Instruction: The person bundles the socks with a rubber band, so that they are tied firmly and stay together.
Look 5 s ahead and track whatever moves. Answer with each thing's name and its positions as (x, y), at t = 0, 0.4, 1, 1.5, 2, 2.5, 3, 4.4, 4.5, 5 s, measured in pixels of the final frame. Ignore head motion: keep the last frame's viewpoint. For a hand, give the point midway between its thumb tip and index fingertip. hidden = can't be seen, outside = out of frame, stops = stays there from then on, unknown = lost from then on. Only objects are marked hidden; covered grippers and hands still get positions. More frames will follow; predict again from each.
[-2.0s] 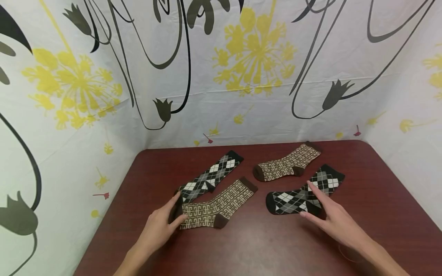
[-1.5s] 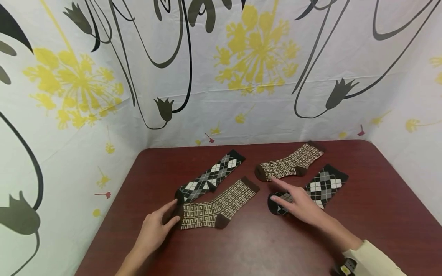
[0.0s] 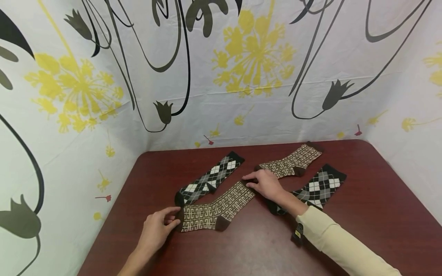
brown patterned sock: (219, 209) (219, 209) (221, 207) (232, 210) (247, 229) (254, 238) stops
left hand: (184, 216) (186, 218) (186, 213) (193, 209) (206, 218) (214, 225) (214, 225) (208, 210) (208, 207) (218, 188)
right hand: (248, 182) (248, 183) (256, 183) (275, 193) (295, 212) (305, 228) (304, 226) (309, 207) (309, 203) (312, 185)

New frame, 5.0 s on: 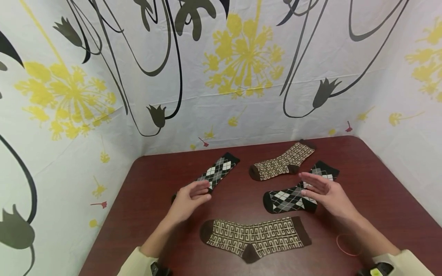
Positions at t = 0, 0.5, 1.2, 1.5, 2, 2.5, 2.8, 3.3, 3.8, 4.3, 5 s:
brown patterned sock: (287, 161) (287, 161) (287, 161) (287, 161) (287, 161) (286, 162) (286, 162) (285, 163) (280, 164) (272, 168) (259, 196)
left hand: (214, 189) (232, 174) (252, 169) (256, 168) (256, 169) (256, 169) (257, 169) (259, 172) (253, 170) (240, 168) (220, 191)
right hand: (306, 182) (311, 156) (313, 139) (315, 138) (314, 138) (310, 142) (309, 143) (308, 146) (307, 144) (307, 151) (304, 182)

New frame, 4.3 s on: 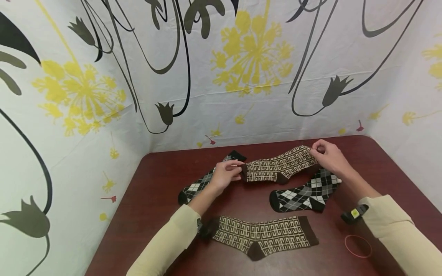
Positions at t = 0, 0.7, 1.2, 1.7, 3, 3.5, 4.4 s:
brown patterned sock: (280, 167) (266, 195) (259, 217) (257, 232) (258, 236) stops
left hand: (246, 166) (227, 189) (215, 207) (213, 220) (215, 220) (217, 221) (224, 218)
right hand: (316, 151) (312, 182) (312, 210) (313, 229) (308, 225) (303, 221) (300, 219)

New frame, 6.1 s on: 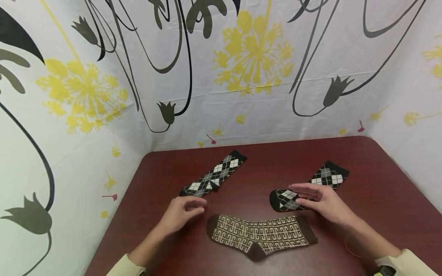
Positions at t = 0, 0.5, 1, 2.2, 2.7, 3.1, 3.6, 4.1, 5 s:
black argyle sock: (213, 179) (213, 179) (213, 179) (213, 179) (213, 179) (211, 179) (212, 178) (213, 180) (231, 179)
left hand: (209, 207) (192, 190) (181, 186) (185, 190) (186, 191) (188, 193) (189, 195) (189, 195) (201, 185)
right hand: (297, 193) (283, 162) (257, 154) (240, 152) (239, 154) (239, 155) (240, 156) (241, 156) (266, 154)

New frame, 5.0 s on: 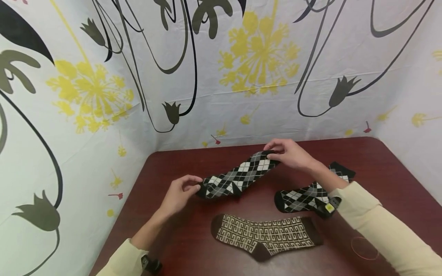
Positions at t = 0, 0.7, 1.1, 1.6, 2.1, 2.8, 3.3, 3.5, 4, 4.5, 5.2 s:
black argyle sock: (235, 179) (254, 203) (257, 214) (260, 220) (261, 232) stops
left hand: (205, 185) (219, 198) (221, 204) (221, 209) (221, 217) stops
right hand: (270, 154) (298, 182) (308, 195) (317, 204) (320, 214) (312, 221) (312, 220) (312, 220) (307, 218) stops

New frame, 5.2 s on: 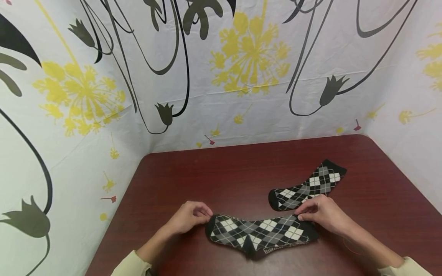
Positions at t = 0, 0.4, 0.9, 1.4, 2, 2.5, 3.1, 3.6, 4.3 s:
left hand: (215, 218) (215, 218) (216, 209) (228, 187) (250, 178) (268, 186) (272, 191) (275, 194) (278, 194)
right hand: (299, 217) (300, 216) (305, 211) (313, 189) (334, 158) (337, 154) (332, 159) (332, 161) (331, 163)

